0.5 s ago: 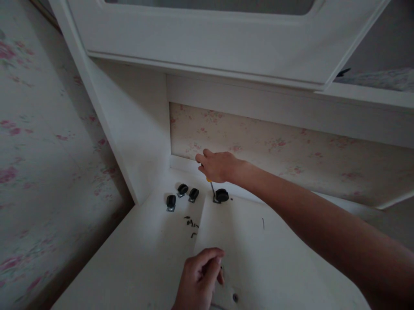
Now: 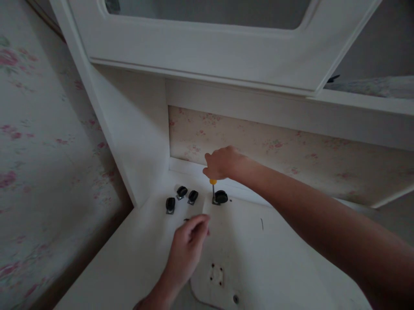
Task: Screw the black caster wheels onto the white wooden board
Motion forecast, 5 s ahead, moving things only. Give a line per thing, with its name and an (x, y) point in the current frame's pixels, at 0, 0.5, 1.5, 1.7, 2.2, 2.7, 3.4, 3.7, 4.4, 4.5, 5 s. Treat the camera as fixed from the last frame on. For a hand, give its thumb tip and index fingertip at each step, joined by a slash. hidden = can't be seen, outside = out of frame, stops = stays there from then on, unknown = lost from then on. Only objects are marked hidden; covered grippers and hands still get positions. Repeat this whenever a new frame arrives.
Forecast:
yellow and black screwdriver: (213, 178) (214, 176) (219, 177) (220, 177) (220, 177) (219, 178) (220, 178) (218, 178) (220, 177) (220, 177) (225, 176)
left hand: (207, 221)/(210, 217) (220, 180)/(220, 175) (222, 181)/(223, 174) (223, 182)/(222, 175) (223, 182)/(223, 172) (222, 183)/(222, 173) (224, 183)/(225, 173) (222, 184)/(224, 178) (224, 184)/(222, 176) (225, 184)/(222, 178) (221, 182)/(219, 177)
right hand: (205, 169)/(210, 161) (214, 173)/(214, 161) unknown

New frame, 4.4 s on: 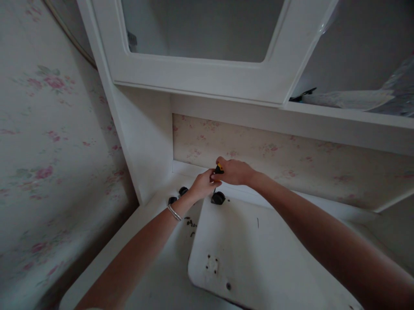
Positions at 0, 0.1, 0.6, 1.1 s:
yellow and black screwdriver: (217, 177) (217, 177) (220, 175) (237, 185)
left hand: (220, 183)/(219, 176) (221, 183)/(219, 177) (218, 181)/(216, 177) (185, 216)/(186, 215)
right hand: (213, 175)/(220, 166) (214, 177)/(219, 166) (218, 167)/(225, 162) (239, 177)/(243, 174)

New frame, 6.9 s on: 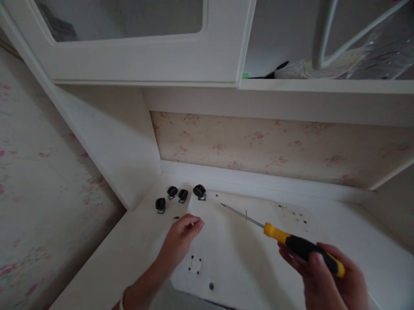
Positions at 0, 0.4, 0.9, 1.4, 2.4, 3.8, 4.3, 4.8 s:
yellow and black screwdriver: (285, 239) (238, 187) (225, 183) (223, 181) (217, 180) (207, 175) (209, 175) (211, 174)
small dark screw: (223, 204) (210, 191) (205, 192) (205, 193) (202, 193) (203, 198) hidden hidden
left hand: (203, 222)/(203, 228) (188, 228)/(190, 230) (184, 241)/(184, 242) (184, 241)/(185, 242) (183, 242)/(184, 244) (180, 237)/(182, 238) (213, 182)/(210, 176) (214, 177)/(214, 176)
right hand: (310, 247)/(317, 238) (249, 180)/(253, 179) (232, 176)/(235, 174) (228, 173)/(229, 171) (222, 171)/(221, 170) (199, 161)/(211, 161) unknown

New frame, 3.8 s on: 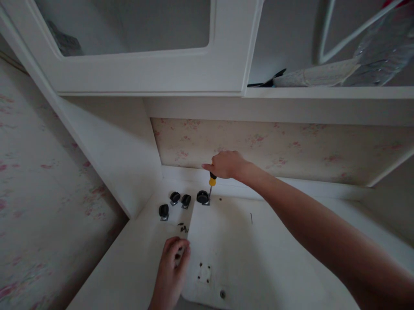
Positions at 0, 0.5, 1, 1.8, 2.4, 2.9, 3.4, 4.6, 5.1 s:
left hand: (188, 245)/(190, 246) (218, 186)/(214, 180) (219, 182)/(218, 180) (217, 180)/(215, 181) (221, 184)/(220, 179) (221, 183)/(218, 182) (222, 184)/(218, 185) (178, 260)/(178, 253) (184, 265)/(184, 257)

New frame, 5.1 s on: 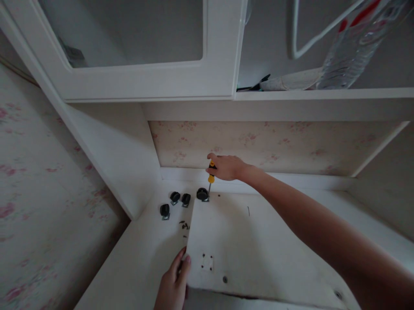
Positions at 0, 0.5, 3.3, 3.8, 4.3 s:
yellow and black screwdriver: (212, 177) (210, 177) hidden (273, 278) (264, 271)
black caster wheel: (165, 211) (165, 211) (187, 233) (210, 246) (209, 246)
left hand: (188, 255)/(187, 250) (190, 257)/(190, 250) (192, 241)/(187, 250) (210, 262)/(208, 265) (208, 263)/(208, 259)

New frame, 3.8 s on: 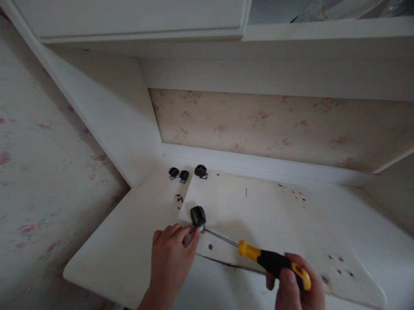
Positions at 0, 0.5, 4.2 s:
yellow and black screwdriver: (257, 255) (249, 248) hidden
left hand: (196, 231)/(194, 234) (195, 232)/(196, 229) (189, 228)/(189, 225)
right hand: (280, 265)/(284, 257) (271, 259)/(274, 250) unknown

